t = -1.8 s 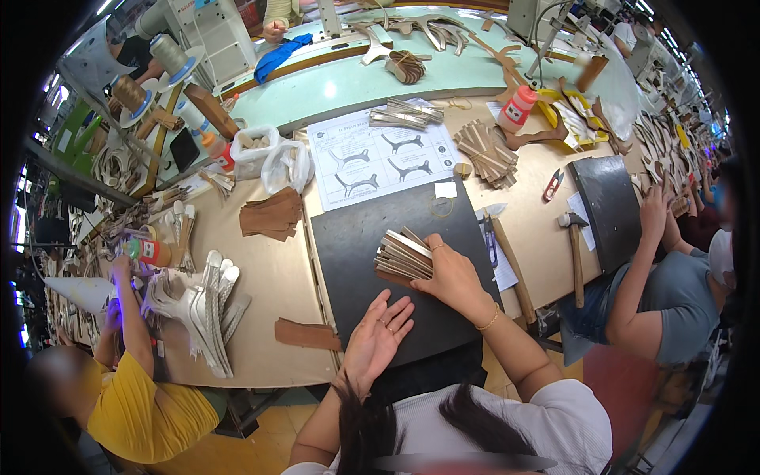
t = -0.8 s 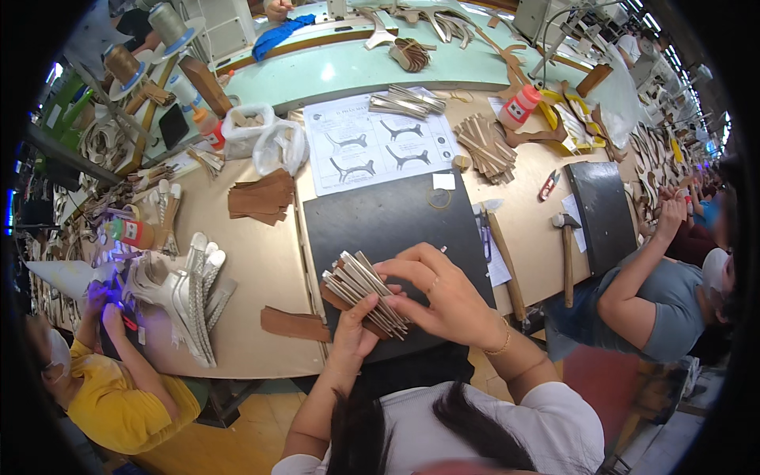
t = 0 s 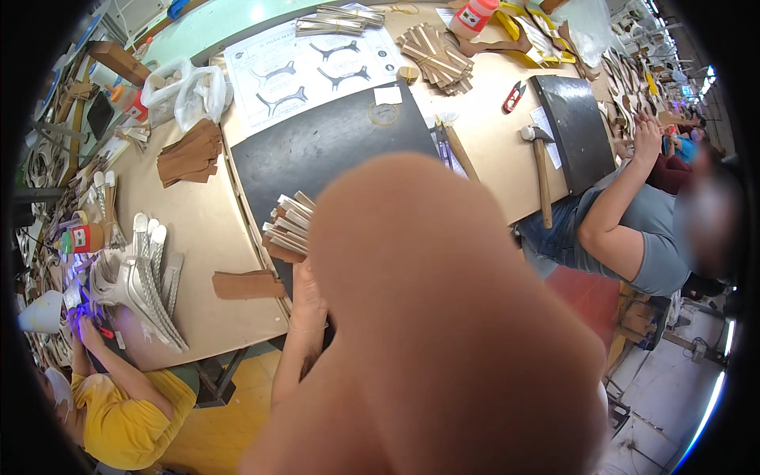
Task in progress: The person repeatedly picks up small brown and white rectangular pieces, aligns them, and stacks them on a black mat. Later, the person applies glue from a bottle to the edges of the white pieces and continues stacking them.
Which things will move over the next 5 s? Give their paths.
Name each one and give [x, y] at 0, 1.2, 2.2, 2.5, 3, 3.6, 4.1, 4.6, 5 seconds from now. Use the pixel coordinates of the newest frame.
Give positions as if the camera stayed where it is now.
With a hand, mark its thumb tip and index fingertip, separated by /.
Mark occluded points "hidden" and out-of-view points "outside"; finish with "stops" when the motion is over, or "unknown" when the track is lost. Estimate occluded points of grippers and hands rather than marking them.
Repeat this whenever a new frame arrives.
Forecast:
bundle of brown and white strips: [289, 228] [327, 249] [363, 302] [313, 256] [294, 238] [302, 224] [305, 73] outside [212, 6]
yellow rubber band: [384, 114] [388, 120] [354, 272] [311, 284] [304, 256] [319, 261] [310, 75] hidden hidden
left hand: [325, 232]/[331, 214] [340, 248]/[337, 225] [387, 308]/[386, 273] [316, 259]/[328, 233] [290, 245]/[306, 204] [316, 242]/[320, 206] [370, 245]/[362, 221] [385, 257]/[387, 237] [389, 261]/[391, 247]
right hand: outside [382, 129]/[392, 127] [383, 318]/[315, 257] [372, 297]/[370, 292] [330, 269]/[322, 194] [315, 268]/[314, 196] [303, 91]/[320, 57] outside outside

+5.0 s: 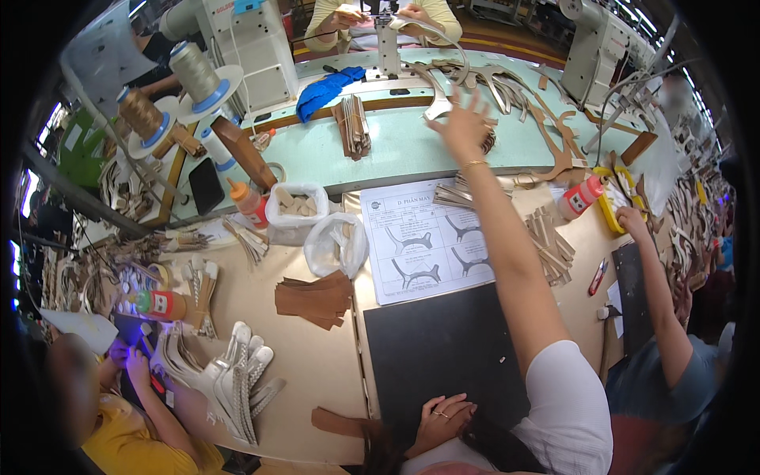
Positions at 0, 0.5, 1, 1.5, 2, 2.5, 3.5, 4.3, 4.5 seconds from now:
banded bundle of brown pieces: [480, 134] [393, 101] [377, 121] stops
small stack of brown leather pieces: [344, 424] [344, 424] [344, 424] [338, 424] [320, 363] [309, 353] stops
bundle of white strips: [454, 197] [454, 197] [454, 197] [455, 194] [467, 217] [417, 417] [421, 433] [427, 419] [430, 422]
yellow rubber band: hidden hidden hidden hidden hidden hidden [426, 444] [548, 282] hidden
left hand: [468, 416]/[473, 406] [468, 414]/[473, 404] [469, 412]/[475, 404] [394, 431]/[391, 413] [320, 374]/[325, 350] [408, 399]/[420, 371] [415, 409]/[418, 410] [422, 400]/[432, 387] [432, 404]/[438, 389]
right hand: [430, 123]/[454, 86] [373, 113]/[400, 87] [442, 161]/[450, 160] [458, 194]/[461, 176] [462, 216]/[470, 192] [425, 406]/[422, 395] [445, 452]/[453, 448] [553, 289]/[553, 284] [548, 292]/[552, 279]

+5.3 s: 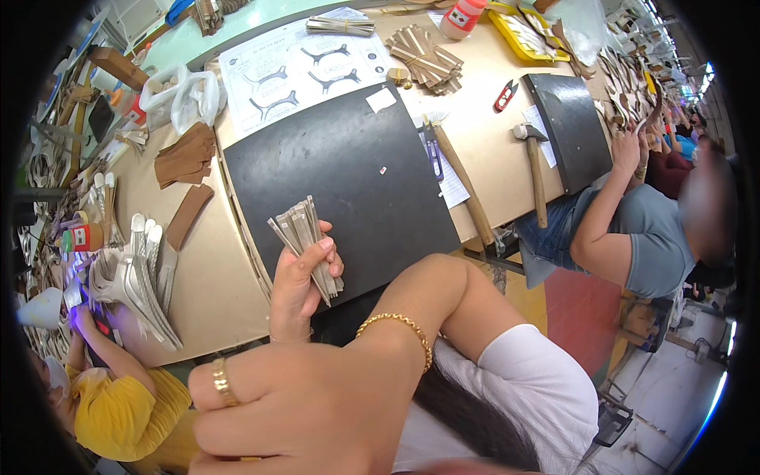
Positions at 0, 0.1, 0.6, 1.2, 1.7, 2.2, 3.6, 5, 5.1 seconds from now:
bundle of white strips: [308, 247] [308, 244] [291, 197] [325, 210] [320, 208] [309, 188] [303, 195] stops
glue bottle with red label: [463, 15] [463, 15] [463, 15] [463, 15] outside [459, 107] [453, 151] [433, 146] [434, 145]
left hand: [327, 240]/[326, 224] [327, 238]/[326, 220] [300, 215]/[281, 189] [368, 236]/[318, 185] [357, 224]/[311, 182] [322, 192]/[281, 158] [321, 246]/[321, 241] stops
right hand: outside outside [303, 322]/[303, 309] [467, 7]/outside [501, 3]/outside [485, 122]/[452, 83] [423, 178]/[449, 128] [478, 133]/[447, 116] [479, 130]/[445, 117]

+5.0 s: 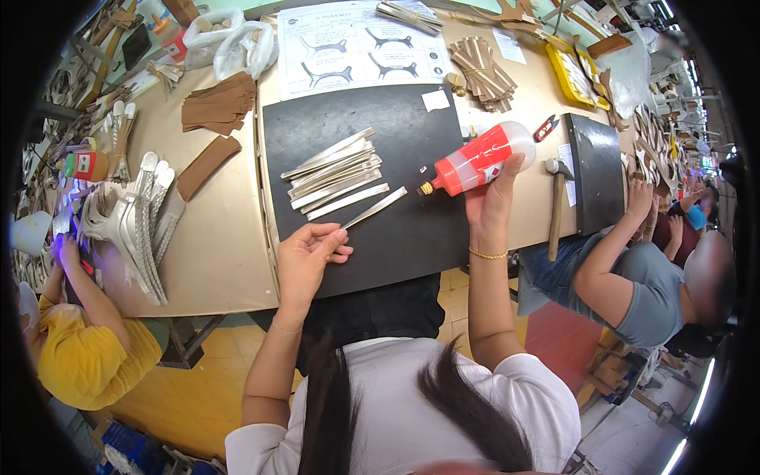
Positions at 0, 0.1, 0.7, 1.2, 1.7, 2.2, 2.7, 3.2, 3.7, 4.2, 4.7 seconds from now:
glue bottle with red label: [482, 159] [482, 158] [486, 158] [488, 158] [539, 158] [508, 144] [508, 149] stops
single white strip: [373, 209] [374, 208] [374, 209] [375, 209] [376, 209] [352, 281] stops
right hand: [523, 157]/[492, 133] [525, 155]/[491, 134] [522, 148]/[494, 131] [522, 145]/[495, 132] [535, 152]/[553, 125] [489, 152]/[540, 113] [485, 159]/[539, 118] [485, 161]/[553, 121] [482, 162]/[545, 122] [480, 163]/[538, 123] [480, 164]/[539, 125]

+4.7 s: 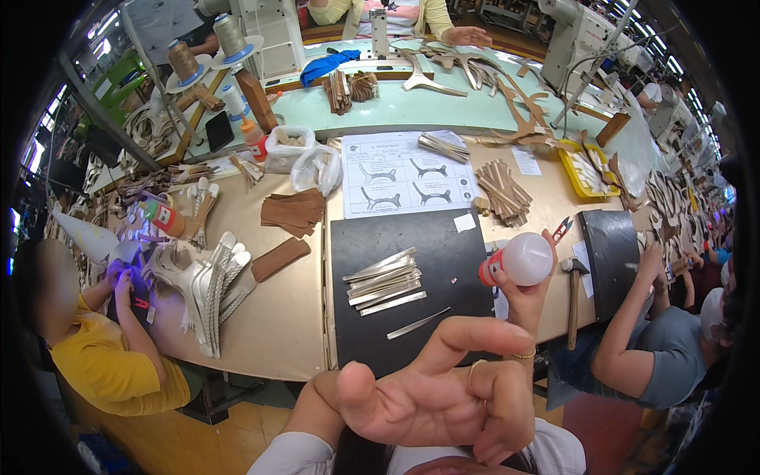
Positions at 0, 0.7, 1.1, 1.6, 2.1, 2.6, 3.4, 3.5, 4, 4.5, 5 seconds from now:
glue bottle with red label: [518, 261] [516, 262] [515, 263] [518, 263] [525, 260] [550, 249] [541, 256] [539, 257] [527, 277] [495, 279] [481, 279]
left hand: [306, 358]/[519, 314] [300, 368]/[509, 315] [298, 382]/[500, 327] [304, 381]/[509, 334] [310, 403]/[483, 361] [385, 339]/[381, 322] [390, 342]/[386, 333] [389, 341]/[386, 333] [396, 340]/[391, 336] [392, 334]/[387, 327] [392, 334]/[389, 324]
right hand: [494, 272]/[542, 232] [492, 272]/[539, 232] [493, 274]/[538, 233] [494, 272]/[547, 231] [501, 271]/[547, 235] [589, 251]/[558, 224] [571, 247]/[547, 232] [569, 248]/[546, 234] [557, 271]/[538, 250] [503, 279]/[518, 260] [472, 283]/[501, 261]

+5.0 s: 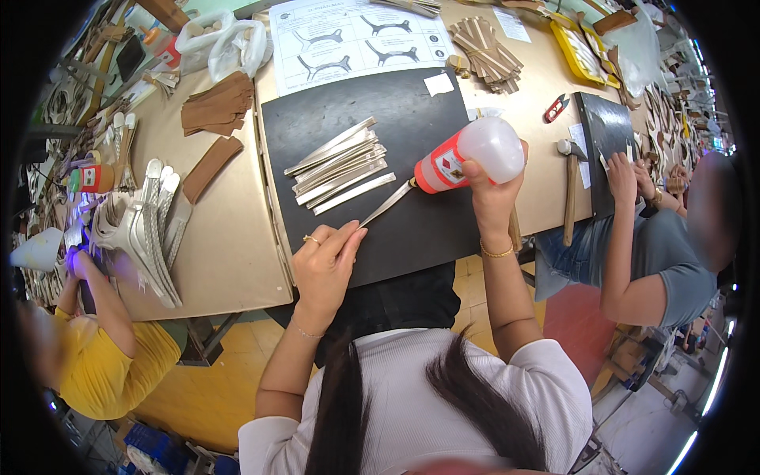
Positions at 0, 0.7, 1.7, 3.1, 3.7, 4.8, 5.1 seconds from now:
glue bottle with red label: [468, 157] [462, 167] [439, 168] [449, 163] [403, 185] [507, 138] [507, 142]
single white strip: [385, 205] [385, 208] [375, 218] [377, 216] [355, 240] [321, 61] [321, 61]
left hand: [359, 233]/[353, 221] [366, 235]/[360, 226] [365, 238]/[353, 216] [369, 241]/[339, 202] [369, 243]/[340, 203] [299, 174]/[288, 161] [301, 177]/[291, 169]
right hand: [457, 163]/[493, 134] [434, 179]/[485, 141] [421, 178]/[459, 141] [432, 177]/[471, 134] [401, 189]/[415, 149] [557, 144]/[503, 110] [530, 162]/[502, 111]

